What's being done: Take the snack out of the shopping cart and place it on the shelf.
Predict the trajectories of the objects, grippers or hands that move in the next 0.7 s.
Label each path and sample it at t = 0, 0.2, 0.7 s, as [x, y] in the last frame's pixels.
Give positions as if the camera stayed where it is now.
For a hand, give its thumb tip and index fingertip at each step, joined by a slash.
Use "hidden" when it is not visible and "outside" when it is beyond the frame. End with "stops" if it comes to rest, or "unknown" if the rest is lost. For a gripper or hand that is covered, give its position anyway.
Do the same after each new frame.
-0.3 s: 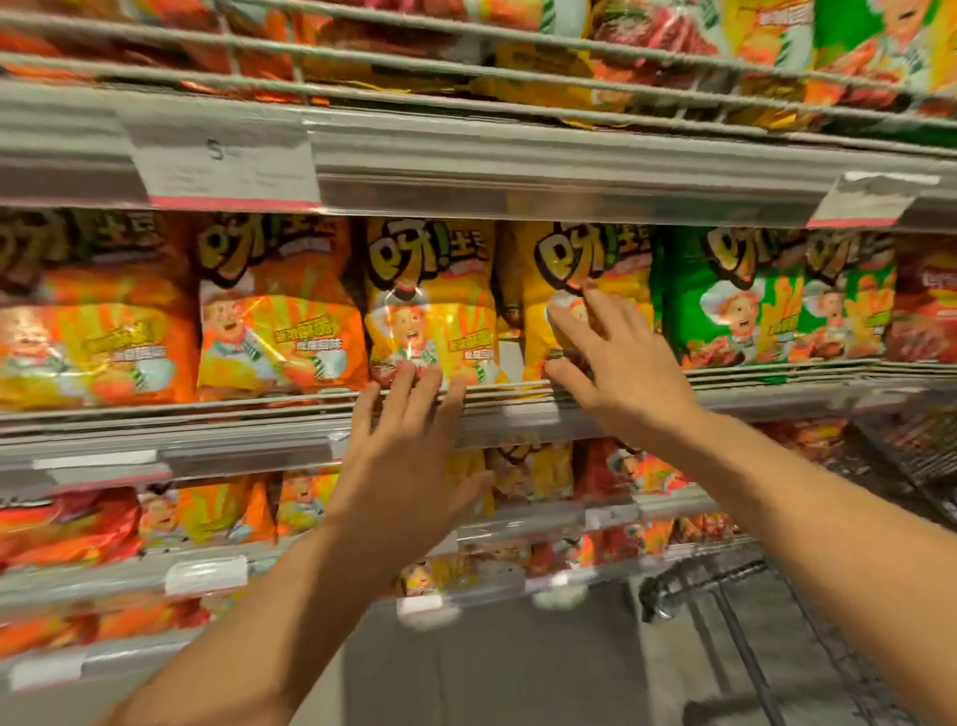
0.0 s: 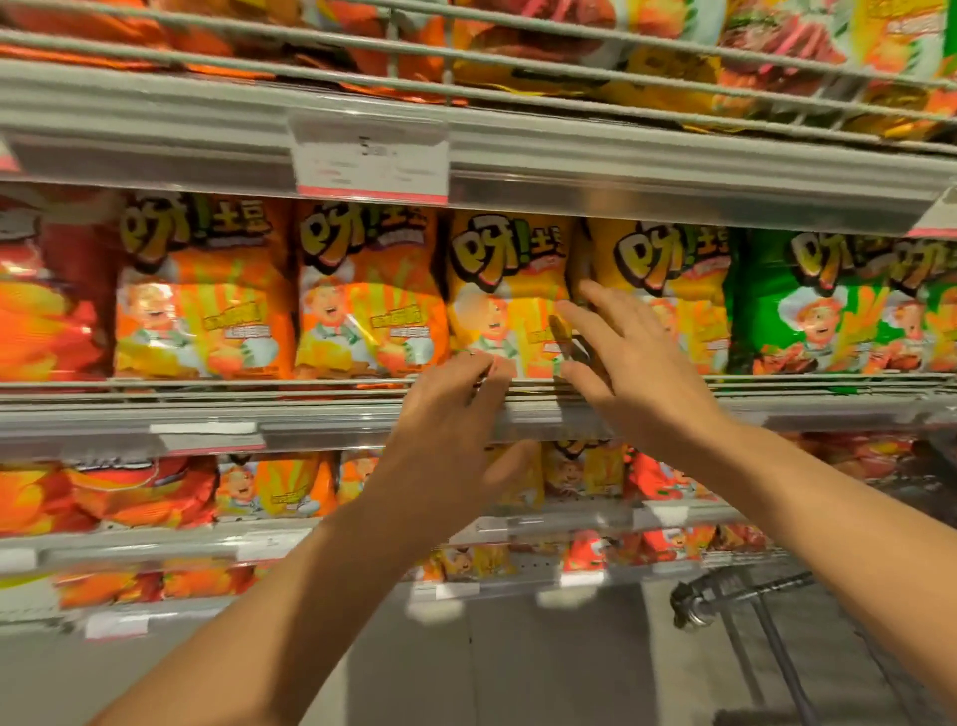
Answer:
left hand: [520, 435]/[489, 365] [408, 410]/[377, 335] [232, 426]/[211, 341]
right hand: [554, 360]/[552, 300] [471, 341]/[478, 275] [379, 395]/[391, 340]

